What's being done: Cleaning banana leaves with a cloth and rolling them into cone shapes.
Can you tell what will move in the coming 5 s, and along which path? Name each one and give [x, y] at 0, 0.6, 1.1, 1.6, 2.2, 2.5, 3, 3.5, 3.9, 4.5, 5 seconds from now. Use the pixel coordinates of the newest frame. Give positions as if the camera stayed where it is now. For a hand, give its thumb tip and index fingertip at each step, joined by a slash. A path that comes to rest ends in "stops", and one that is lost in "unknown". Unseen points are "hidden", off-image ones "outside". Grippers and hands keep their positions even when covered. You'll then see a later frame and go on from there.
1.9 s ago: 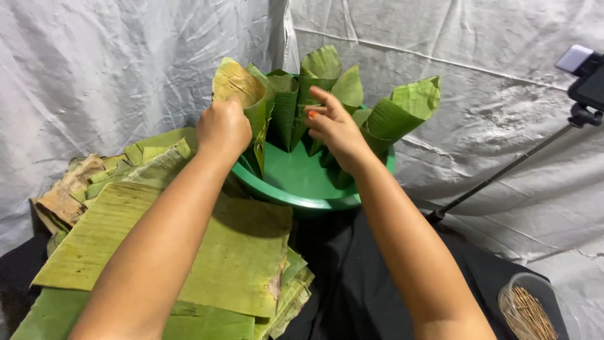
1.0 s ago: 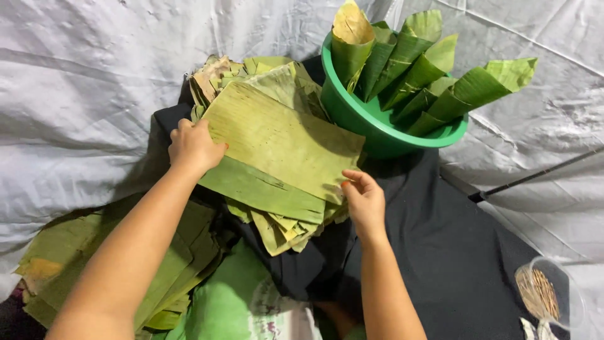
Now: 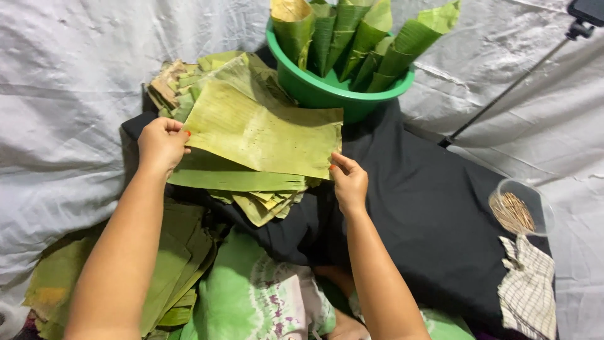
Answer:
rectangular yellow-green banana leaf sheet: [262, 134] [378, 165] [414, 218] [419, 222] [417, 219] [417, 220] [414, 219] [415, 220] [418, 220] [413, 217] [423, 220]
white checkered cloth: [527, 286] [527, 286] [527, 286] [545, 304] [532, 269] [430, 226] [476, 255] [516, 262] [425, 221] [468, 235] [423, 220]
left hand: [182, 136]/[182, 130] [301, 148]/[298, 141] [352, 206]/[352, 202] [360, 202]/[355, 202] [357, 204]/[355, 201] [353, 204]/[352, 204] stops
right hand: [331, 169]/[334, 154] [443, 224]/[454, 210] [473, 277]/[479, 263] [504, 278]/[508, 271] [547, 265]/[549, 263] [394, 211]/[406, 195] [439, 242]/[452, 221] [521, 261]/[516, 236] [395, 210]/[403, 195] [452, 215]/[453, 204] [398, 205]/[399, 193]

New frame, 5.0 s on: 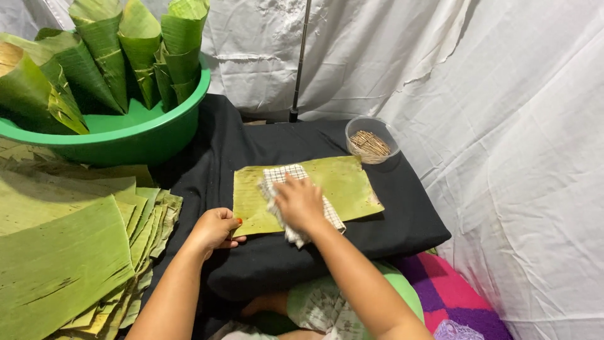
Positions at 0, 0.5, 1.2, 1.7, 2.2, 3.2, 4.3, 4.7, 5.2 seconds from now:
rectangular yellow-green banana leaf sheet: [308, 194] [300, 196] [299, 195] [297, 196] [296, 199] [296, 197] [298, 196] [297, 197] [303, 196]
white checkered cloth: [300, 200] [358, 198] [307, 211] [319, 208] [301, 206] [308, 195] [301, 210] [240, 218] [292, 184]
left hand: [239, 222]/[238, 225] [237, 222]/[237, 225] [235, 224]/[236, 226] [305, 233]/[305, 216] [338, 219]/[327, 202] [340, 216]/[332, 198] [333, 230]/[327, 212] [281, 232]/[264, 210] [314, 191]/[313, 175]
right hand: [277, 197]/[273, 186] [330, 194]/[333, 178] [305, 192]/[304, 181] [364, 196]/[364, 172] [373, 197]/[352, 187] [370, 196]/[355, 187] stops

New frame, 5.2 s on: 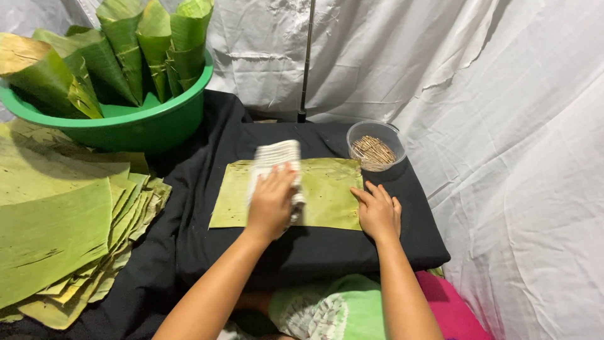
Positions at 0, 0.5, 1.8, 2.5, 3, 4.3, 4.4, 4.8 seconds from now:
rectangular yellow-green banana leaf sheet: [294, 194] [294, 196] [292, 194] [289, 195] [289, 193] [287, 202] stops
white checkered cloth: [277, 179] [239, 175] [238, 176] [141, 197] stops
left hand: [297, 189]/[298, 172] [255, 191]/[242, 176] [212, 176]/[218, 179] [196, 220]/[202, 200] [212, 228]/[218, 217] [188, 190]/[195, 183] [195, 183]/[200, 178] [213, 181]/[218, 177]
right hand: [364, 199]/[351, 190] [363, 199]/[351, 190] [363, 201]/[356, 189] [363, 202]/[357, 192] [361, 231]/[357, 218] [397, 181]/[395, 181] [386, 165]/[383, 164] [349, 160]/[347, 160]

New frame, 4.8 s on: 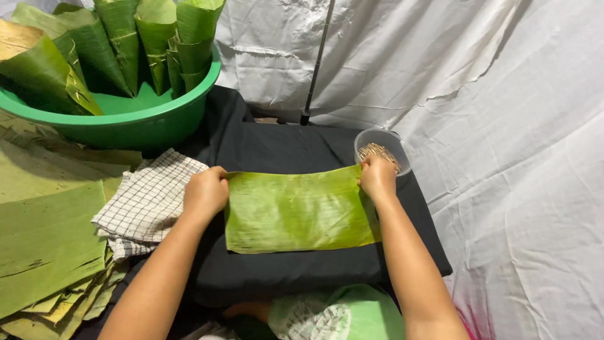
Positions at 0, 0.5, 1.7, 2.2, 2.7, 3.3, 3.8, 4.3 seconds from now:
rectangular yellow-green banana leaf sheet: [298, 211] [299, 205] [305, 204] stops
white checkered cloth: [149, 203] [149, 203] [247, 184] [291, 194] [276, 185] [259, 182] [304, 184] [247, 178]
left hand: [223, 183]/[226, 179] [225, 172]/[231, 163] [234, 159]/[230, 155] [319, 219]/[311, 196] [315, 213]/[303, 189] [272, 184]/[272, 171] [323, 205]/[312, 186] [256, 189]/[254, 181]
right hand: [362, 169]/[359, 169] [339, 193]/[336, 177] [330, 204]/[334, 189] [342, 199]/[336, 189] [342, 201]/[335, 189] [344, 203]/[338, 191] stops

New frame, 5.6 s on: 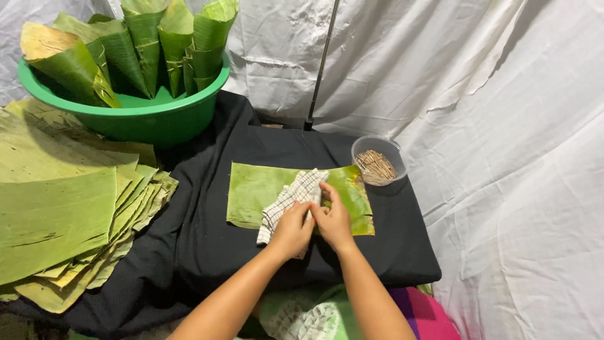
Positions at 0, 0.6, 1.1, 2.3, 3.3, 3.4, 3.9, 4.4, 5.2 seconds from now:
white checkered cloth: [293, 204] [312, 204] [362, 210] [347, 188] [351, 216] [356, 212] [312, 194] [338, 206] [358, 223]
left hand: [313, 219]/[313, 206] [251, 219]/[244, 199] [253, 216]/[248, 198] [249, 218]/[247, 206] [238, 217]/[247, 207] stops
right hand: [311, 207]/[320, 183] [276, 218]/[288, 194] [366, 216]/[356, 196] [346, 192]/[346, 187] [332, 225]/[338, 205] [349, 218]/[349, 206] [295, 207]/[295, 188] [334, 205]/[329, 195] [355, 234]/[344, 217]

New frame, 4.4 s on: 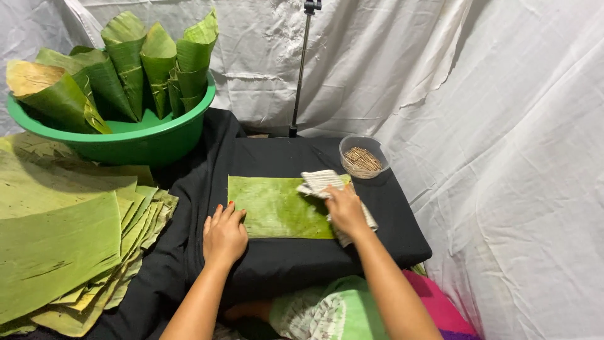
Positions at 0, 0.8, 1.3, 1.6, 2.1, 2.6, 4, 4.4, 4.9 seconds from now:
white checkered cloth: [334, 200] [354, 214] [390, 209] [398, 216] stops
left hand: [238, 226]/[245, 214] [241, 224]/[245, 214] [269, 239]/[246, 211] [255, 237]/[244, 211] [251, 228]/[249, 221] [239, 219]/[241, 221] [218, 190]/[214, 191] [232, 210]/[223, 192] [227, 214]/[223, 198]
right hand: [329, 201]/[323, 193] [351, 226]/[339, 212] [382, 220]/[383, 206] [377, 228]/[373, 210] [362, 233]/[356, 216] [359, 245]/[358, 211] [355, 168]/[351, 169] [358, 178]/[353, 182] [329, 199]/[330, 181]

